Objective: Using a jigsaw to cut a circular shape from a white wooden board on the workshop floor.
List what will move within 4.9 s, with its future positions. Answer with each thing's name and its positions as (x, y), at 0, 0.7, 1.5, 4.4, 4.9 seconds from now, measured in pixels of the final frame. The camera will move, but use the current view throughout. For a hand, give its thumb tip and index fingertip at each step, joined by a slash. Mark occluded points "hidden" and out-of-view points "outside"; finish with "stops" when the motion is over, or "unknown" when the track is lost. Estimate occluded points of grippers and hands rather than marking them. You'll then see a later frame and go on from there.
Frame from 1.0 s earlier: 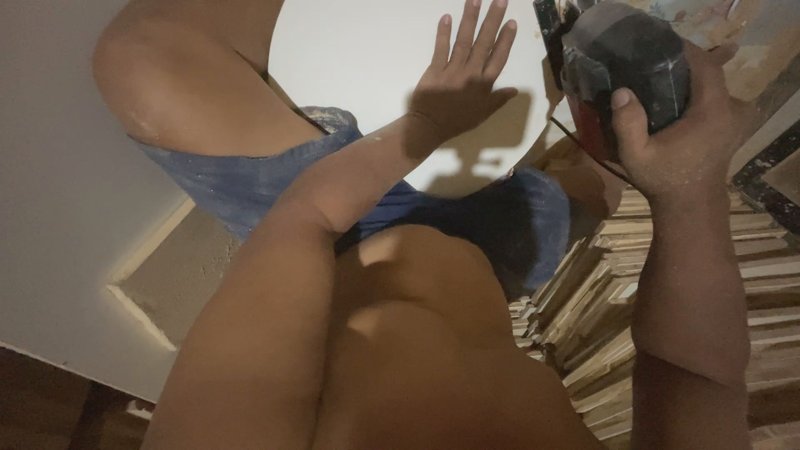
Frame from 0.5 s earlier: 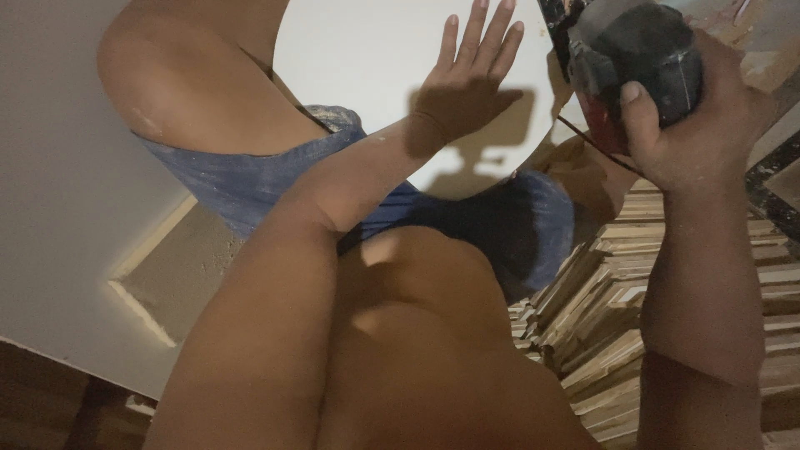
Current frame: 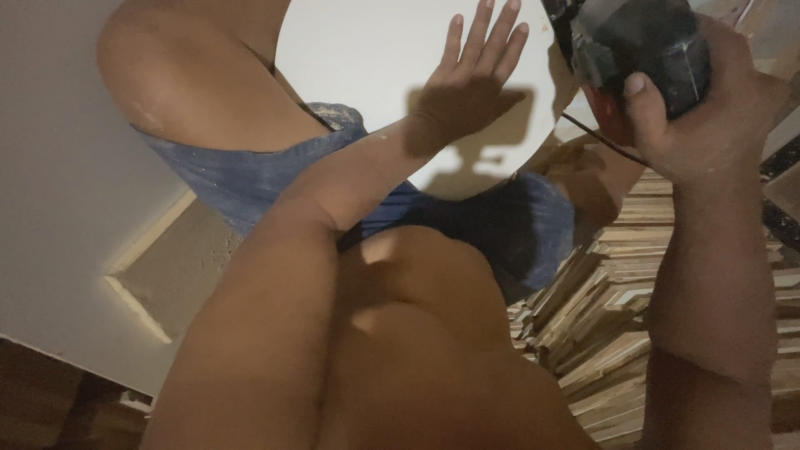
black and red jigsaw: (638, 58) (653, 23) (648, 3) (616, 143) (613, 142)
left hand: (522, 98)/(522, 25) (529, 97)/(539, 21) (546, 92)/(551, 18) unknown
right hand: (636, 74)/(682, 24) (656, 49)/outside (665, 24)/outside (626, 160)/(692, 124) (623, 164)/(665, 132)

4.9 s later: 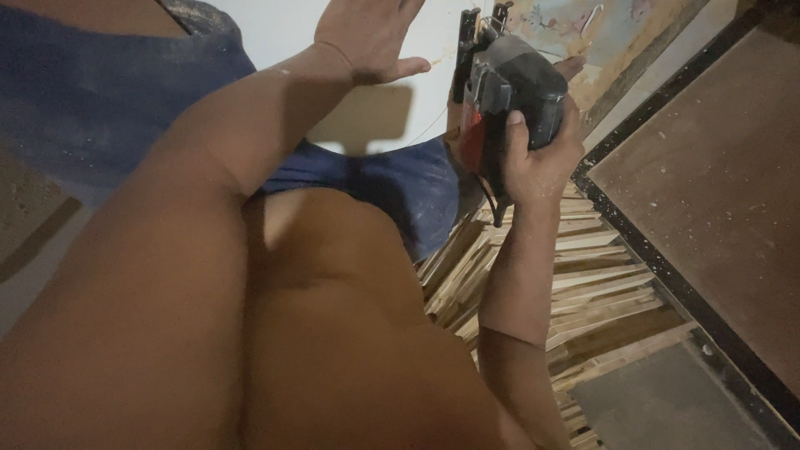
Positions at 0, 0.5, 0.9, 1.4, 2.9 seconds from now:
black and red jigsaw: (512, 94) (514, 84) (517, 76) (519, 68) (529, 30)
round white wooden board: hidden hidden (320, 29) (309, 4) (311, 4)
right hand: (521, 115)/(553, 88) (525, 106)/(557, 80) (525, 100)/(560, 74) (522, 93)/(557, 69) (535, 57)/(572, 19)

